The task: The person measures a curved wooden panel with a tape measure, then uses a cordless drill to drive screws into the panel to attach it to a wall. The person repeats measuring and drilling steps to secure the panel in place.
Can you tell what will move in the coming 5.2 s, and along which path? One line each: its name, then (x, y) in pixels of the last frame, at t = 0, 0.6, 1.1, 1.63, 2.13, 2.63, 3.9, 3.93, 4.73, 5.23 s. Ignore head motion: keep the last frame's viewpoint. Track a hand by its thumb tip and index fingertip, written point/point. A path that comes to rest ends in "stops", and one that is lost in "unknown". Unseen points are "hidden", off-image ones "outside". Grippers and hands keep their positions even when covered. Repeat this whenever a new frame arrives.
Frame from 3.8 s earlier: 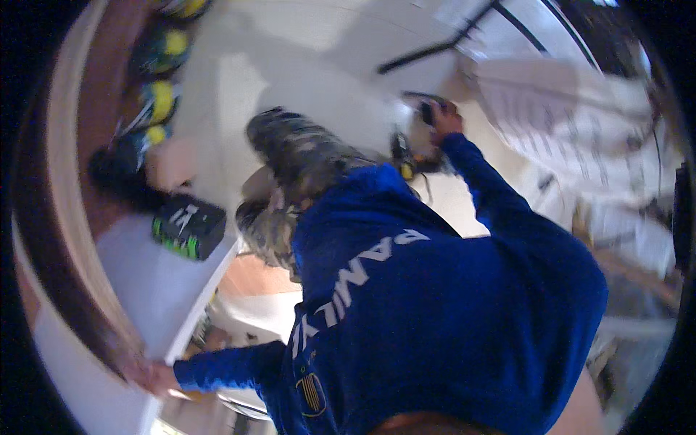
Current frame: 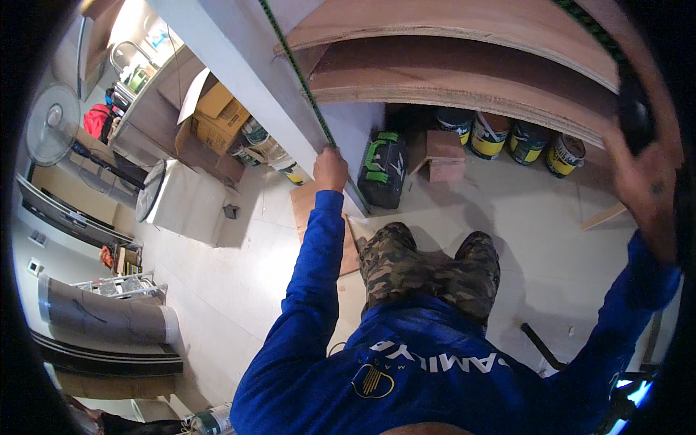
black tape measure with green blade: (634, 112) (585, 126) (579, 138) (570, 157) (581, 180) (581, 200) (599, 228) (599, 228) (584, 234) (576, 236)

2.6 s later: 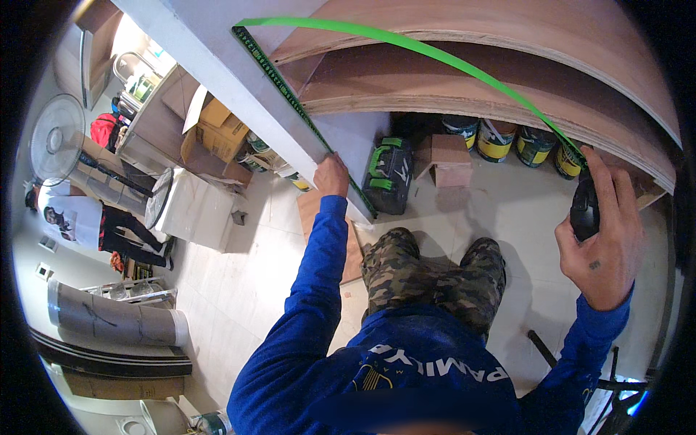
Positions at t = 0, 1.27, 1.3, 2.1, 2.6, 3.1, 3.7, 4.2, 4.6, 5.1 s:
black tape measure with green blade: (585, 209) (604, 239) (603, 239) (588, 244) (579, 246) (568, 259) (554, 264) (550, 266) (536, 292) (543, 285)
left hand: (337, 153)/(335, 165) (339, 163)/(331, 168) (339, 164)/(332, 170) (341, 169)/(338, 172) (341, 168)/(338, 171) (341, 167)/(335, 171) (338, 167)/(333, 170) (338, 167)/(332, 172) (333, 167)/(327, 172) (327, 166)/(321, 171)
right hand: (586, 224)/(592, 151) (592, 247)/(597, 198) (592, 248)/(597, 199) (584, 255)/(596, 198) (578, 257)/(590, 198) (573, 267)/(582, 201) (573, 267)/(573, 186) (567, 263)/(566, 186) (556, 268)/(555, 211) (553, 255)/(555, 210)

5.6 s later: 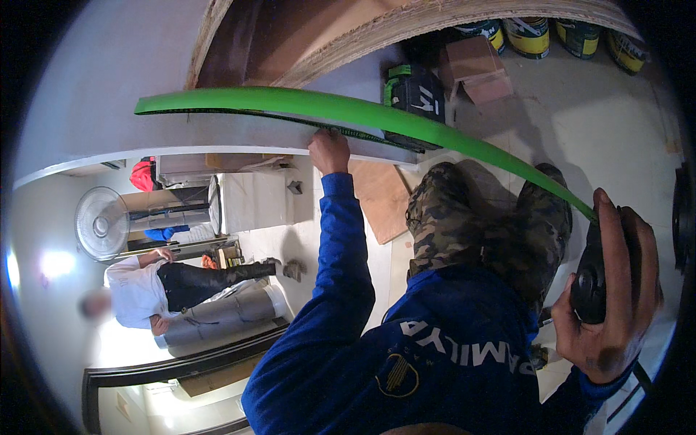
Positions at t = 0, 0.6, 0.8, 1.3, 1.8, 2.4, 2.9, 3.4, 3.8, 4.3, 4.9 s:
black tape measure with green blade: (593, 274) (591, 272) (594, 275) (595, 276) (597, 278) (594, 277) (592, 275) (584, 270) (585, 268) (607, 257) (599, 224)
left hand: (334, 130)/(331, 135) (337, 129)/(334, 135) (337, 129)/(334, 136) (337, 131)/(335, 137) (336, 132)/(334, 136) (340, 135)/(334, 141) (343, 136)/(334, 135) (345, 139)/(334, 137) (338, 130)/(329, 134) (328, 131)/(326, 145) (290, 127)/(288, 132)
right hand: (595, 274)/(605, 201) (593, 273)/(602, 193) (600, 267)/(606, 189) (580, 265)/(583, 208) (555, 266)/(555, 222) (552, 257)/(551, 222) (548, 257)/(549, 228) (543, 251)/(544, 226) (543, 254)/(544, 234) (586, 290)/(587, 278) (597, 198)/(584, 115)

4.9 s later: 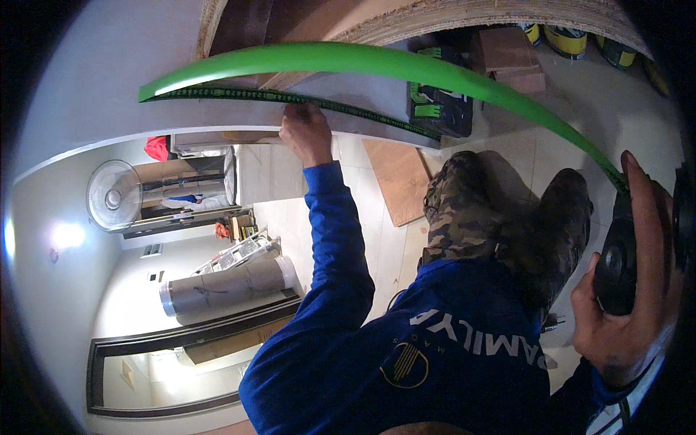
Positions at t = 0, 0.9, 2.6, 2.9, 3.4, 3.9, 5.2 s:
black tape measure with green blade: (617, 259) (618, 255) (595, 323) (607, 323) (519, 184) (491, 375) (402, 312)
gray and yellow cordless drill: (549, 322) (549, 322) (549, 322) (549, 322) (549, 322) (549, 322) (525, 373)
right hand: (621, 240)/(630, 157) (615, 257)/(632, 178) (580, 321)/(613, 289) (592, 301)/(627, 258) (504, 224)/(552, 147) (473, 395)/(518, 384) (516, 381)/(519, 383)

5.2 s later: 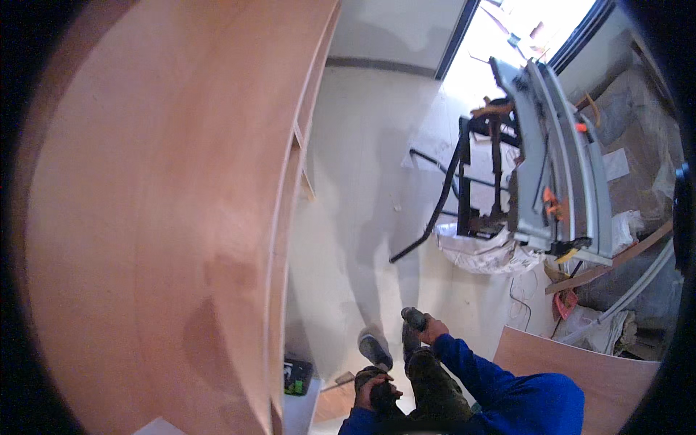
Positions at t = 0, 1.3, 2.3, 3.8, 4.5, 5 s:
black tape measure with green blade: (381, 394) (329, 72) (295, 5) (301, 1) stops
gray and yellow cordless drill: (415, 320) (406, 45) (356, 2) (354, 1) outside (363, 1)
left hand: (377, 379)/(389, 376) (331, 54)/(337, 59) outside outside/(356, 0) outside outside
right hand: (411, 331)/(420, 322) (400, 38)/(403, 38) (357, 5)/(357, 1) stops

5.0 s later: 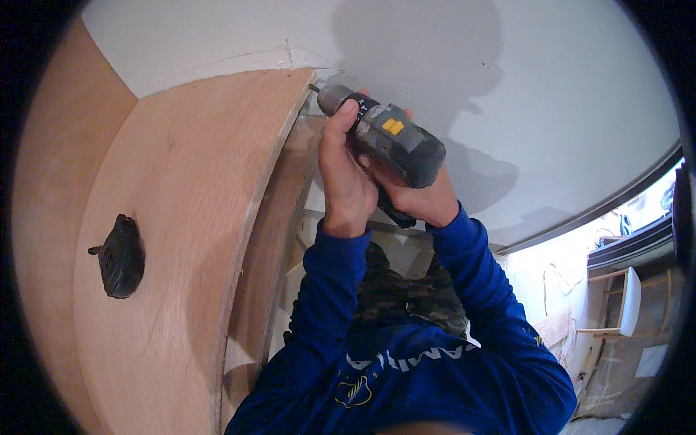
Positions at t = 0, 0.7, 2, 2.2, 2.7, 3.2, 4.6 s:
gray and yellow cordless drill: (389, 137) (395, 143) (410, 167) (409, 168) (460, 221) (449, 273) (473, 309)
small dark screw: (311, 86) (310, 87) (317, 94) (318, 95) (361, 111) hidden hidden
left hand: (345, 104)/(370, 96) (352, 106)/(377, 94) (308, 99)/(330, 93) (308, 96)/(328, 90) (361, 127)/(366, 129) (344, 311)/(339, 304) (324, 110)/(312, 100)
right hand: (365, 167)/(365, 140) (373, 178)/(370, 147) (383, 192)/(382, 172) (383, 198)/(384, 172) (436, 239)/(441, 224) (452, 291)/(457, 272) (469, 319)/(474, 316)

